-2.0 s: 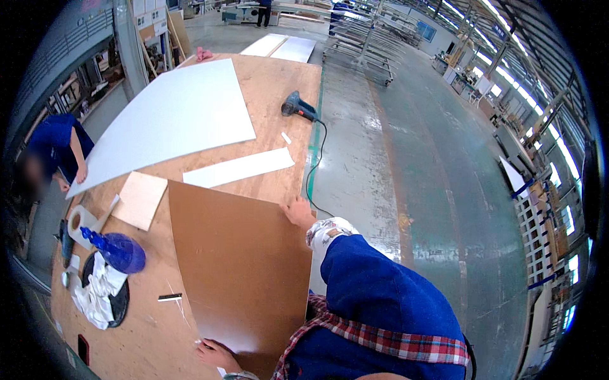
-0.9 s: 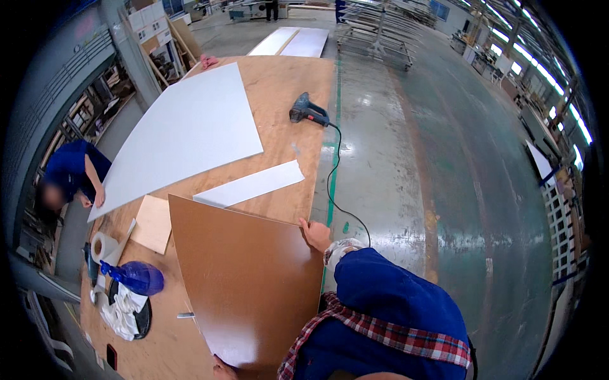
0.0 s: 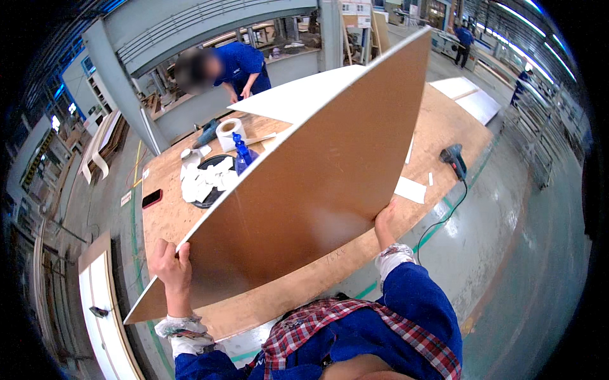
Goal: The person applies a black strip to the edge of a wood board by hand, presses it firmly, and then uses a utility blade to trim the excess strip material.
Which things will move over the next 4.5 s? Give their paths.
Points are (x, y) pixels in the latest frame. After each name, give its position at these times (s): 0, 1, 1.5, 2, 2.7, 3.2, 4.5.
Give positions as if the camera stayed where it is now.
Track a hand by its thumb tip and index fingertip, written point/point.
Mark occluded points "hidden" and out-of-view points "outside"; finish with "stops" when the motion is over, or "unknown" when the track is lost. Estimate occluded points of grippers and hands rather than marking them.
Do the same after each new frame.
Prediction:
brown wood board with white edge: (300, 199) (345, 190) (348, 210) (361, 205) (361, 201) (375, 183) (372, 186)
left hand: (186, 239)/(175, 254) (224, 269)/(212, 261) (248, 255)/(234, 258) (254, 254)/(239, 260) (254, 252)/(239, 262) (257, 255)/(242, 268) (250, 252)/(238, 261)
right hand: (396, 198)/(381, 201) (288, 249)/(276, 212) (359, 207)/(356, 162) (362, 192)/(398, 136) (375, 195)/(372, 164) (431, 123)/(453, 89) (455, 78)/(428, 78)

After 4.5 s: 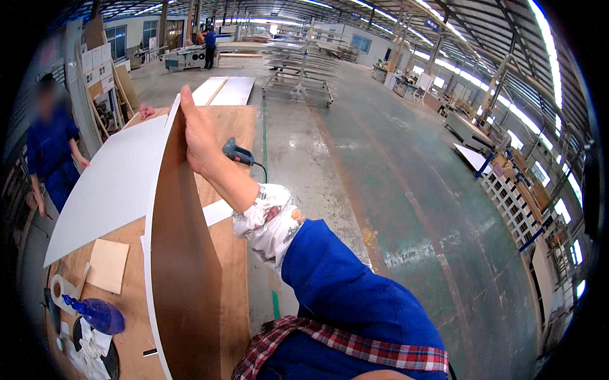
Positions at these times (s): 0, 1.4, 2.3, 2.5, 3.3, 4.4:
brown wood board with white edge: (183, 256) (172, 267) (167, 271) (169, 273) (163, 268) (266, 302)
left hand: outside outside outside outside outside (160, 361)/(160, 364)
right hand: (189, 88)/(164, 108) (174, 104)/(158, 105) (162, 108)/(148, 101) (159, 113)/(148, 105) (149, 111)/(137, 115) (326, 116)/(303, 118)

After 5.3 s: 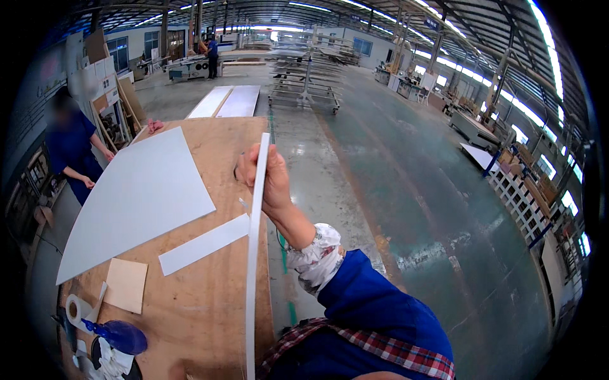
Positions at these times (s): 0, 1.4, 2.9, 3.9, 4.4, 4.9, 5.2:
brown wood board with white edge: (253, 261) (254, 251) (223, 258) (218, 258) stops
black utility blade: hidden (216, 149) (200, 166) (188, 156) (186, 156) (188, 154) (214, 154)
left hand: (181, 357)/(179, 354) (222, 152)/(221, 160) (202, 184)/(196, 196) (197, 181)/(190, 198) stops
right hand: (273, 145)/(249, 162) (243, 142)/(218, 126) (211, 161)/(210, 159) (206, 143)/(205, 151) (204, 149)/(203, 154) (205, 145)/(203, 151) (203, 152)/(202, 140)

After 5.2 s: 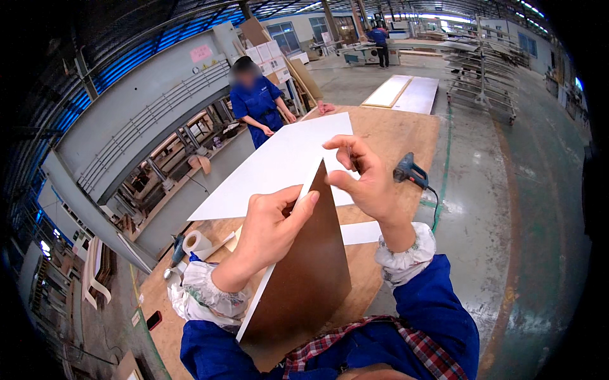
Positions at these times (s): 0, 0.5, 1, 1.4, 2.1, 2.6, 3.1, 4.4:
brown wood board with white edge: (303, 271) (312, 274) (302, 269) (300, 273) (303, 282) (302, 284) (302, 284) (264, 313)
black utility blade: (353, 163) (327, 180) (379, 167) (378, 158) (379, 151) (375, 166) (361, 153) (316, 115)
left hand: (313, 196)/(305, 209) (305, 194)/(303, 204) (310, 194)/(303, 208) (317, 193)/(308, 206) (322, 202)/(321, 172) (318, 203)/(319, 181) (300, 242)/(295, 220) (224, 332)/(220, 328)
right hand: (327, 166)/(331, 151) (324, 162)/(327, 159) (360, 154)/(365, 149) (342, 157)/(342, 147) (342, 155)/(330, 147) (335, 171)/(331, 158) (329, 150)/(334, 161) (294, 119)/(296, 126)

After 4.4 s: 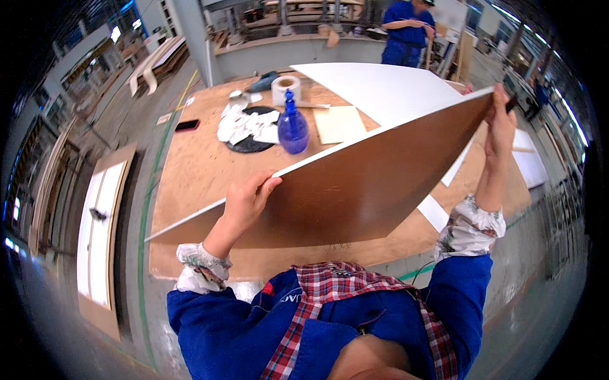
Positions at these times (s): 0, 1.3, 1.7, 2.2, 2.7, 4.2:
brown wood board with white edge: (343, 195) (284, 217) (253, 220) (234, 222) (241, 221) (379, 260)
black utility blade: (511, 104) (530, 100) hidden hidden hidden (539, 272)
left hand: (279, 180)/(276, 174) (209, 211)/(206, 210) (196, 216)/(195, 211) (179, 226)/(177, 224) (167, 233)/(164, 235) (184, 214)/(188, 212)
right hand: (496, 87)/(491, 92) (516, 90)/(512, 91) (488, 121)/(499, 89) (462, 115)/(477, 89) (465, 123)/(475, 113) (533, 229)/(531, 229)

